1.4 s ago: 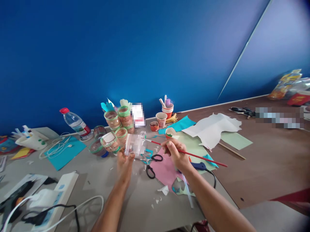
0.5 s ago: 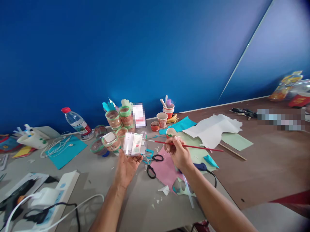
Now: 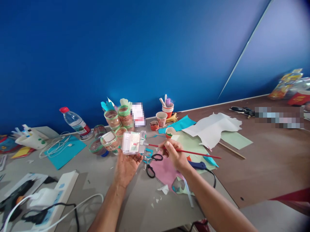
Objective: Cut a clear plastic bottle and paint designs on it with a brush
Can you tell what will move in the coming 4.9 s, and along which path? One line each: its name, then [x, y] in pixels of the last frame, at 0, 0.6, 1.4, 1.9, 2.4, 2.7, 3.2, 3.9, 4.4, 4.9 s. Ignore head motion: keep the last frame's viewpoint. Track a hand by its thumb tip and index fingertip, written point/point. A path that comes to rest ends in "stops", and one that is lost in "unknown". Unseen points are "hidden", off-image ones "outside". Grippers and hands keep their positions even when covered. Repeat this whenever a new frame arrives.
long red paintbrush: [182, 151] [180, 150] [181, 158] [184, 152] [181, 144] [177, 138] [176, 134] [182, 136] [182, 140] [190, 127]
left hand: [119, 148]/[132, 148] [119, 147]/[133, 147] [118, 148]/[132, 149] [119, 148]/[130, 148] [128, 150]/[128, 151] [130, 150]/[129, 148] [133, 151]/[132, 148] [129, 151]/[130, 144] stops
right hand: [165, 143]/[160, 152] [164, 142]/[159, 151] [157, 155]/[153, 157] [163, 148]/[159, 148] [167, 140]/[165, 137] [168, 138]/[166, 137] [173, 133]/[169, 136] [171, 133]/[169, 135] [168, 133]/[166, 131] [174, 123]/[173, 124]

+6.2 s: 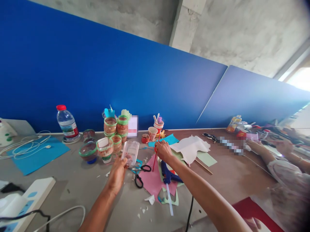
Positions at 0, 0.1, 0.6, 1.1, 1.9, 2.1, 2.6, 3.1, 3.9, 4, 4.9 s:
long red paintbrush: [156, 155] [155, 155] [148, 158] [168, 135] [160, 140] [164, 136] [171, 135] [164, 136] [174, 140] [173, 142] [166, 150]
right hand: [159, 148]/[156, 148] [157, 147]/[153, 147] [148, 148]/[146, 149] [166, 133]/[160, 138] [154, 141]/[155, 150] [158, 137]/[157, 145] [162, 136]/[159, 142] [156, 137]/[155, 146] [169, 134]/[163, 139] [170, 136]/[164, 139] [160, 148]/[156, 148]

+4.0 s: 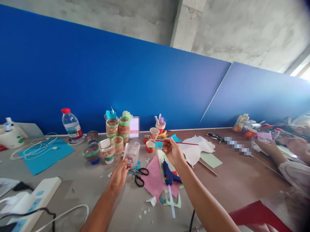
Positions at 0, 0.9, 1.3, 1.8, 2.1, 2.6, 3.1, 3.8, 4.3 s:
clear plastic bottle section: [131, 154] [131, 153] [131, 153] [132, 154] [131, 153] [131, 154] [129, 156] [132, 162] [126, 153]
long red paintbrush: [174, 142] [167, 151] [165, 152] [165, 151] [166, 151] [167, 150] [165, 149] [163, 150] [167, 150]
left hand: [128, 158]/[127, 156] [129, 158]/[125, 154] [129, 158]/[125, 153] [130, 159]/[126, 153] [129, 158]/[126, 153] [125, 157]/[128, 154] [122, 158]/[132, 156] [123, 162]/[137, 162] [129, 159]/[117, 152]
right hand: [171, 136]/[165, 140] [161, 149]/[157, 149] [159, 149]/[155, 149] [159, 149]/[155, 149] [160, 148]/[157, 148] [162, 147]/[158, 147] [162, 147]/[158, 147] [159, 148]/[155, 148] [163, 148]/[160, 148]

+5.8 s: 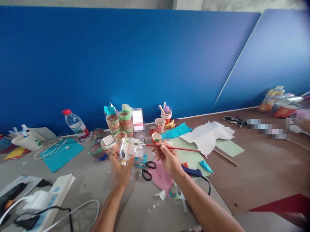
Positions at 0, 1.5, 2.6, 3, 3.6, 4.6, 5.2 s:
clear plastic bottle section: [128, 150] [144, 150] [133, 150] [130, 149] hidden [132, 147] [132, 147]
long red paintbrush: [169, 148] [165, 155] [171, 151] [175, 148] [177, 146] [178, 152] [178, 143]
left hand: [131, 155]/[120, 150] [132, 159]/[129, 149] stops
right hand: [162, 146]/[157, 145] [150, 157]/[150, 141] [163, 146]/[154, 148] [167, 142]/[159, 144] [170, 139]/[163, 142] [164, 148]/[160, 147] [167, 139]/[165, 136]

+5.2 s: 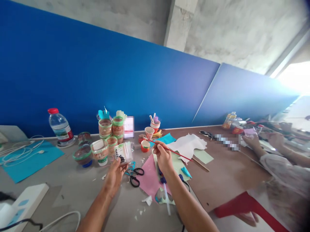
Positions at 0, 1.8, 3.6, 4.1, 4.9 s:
long red paintbrush: [167, 149] [153, 120] hidden [164, 120] [161, 119]
right hand: [158, 145]/[156, 143] [149, 125]/[150, 127] unknown

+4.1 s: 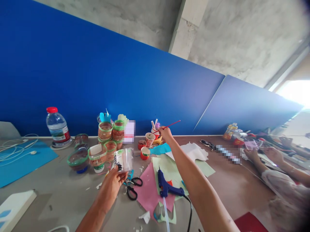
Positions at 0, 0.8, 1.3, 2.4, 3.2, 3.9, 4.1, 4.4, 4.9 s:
long red paintbrush: [167, 127] [163, 125] [161, 125] hidden [151, 131] [168, 143] [166, 153] [167, 161] [169, 163]

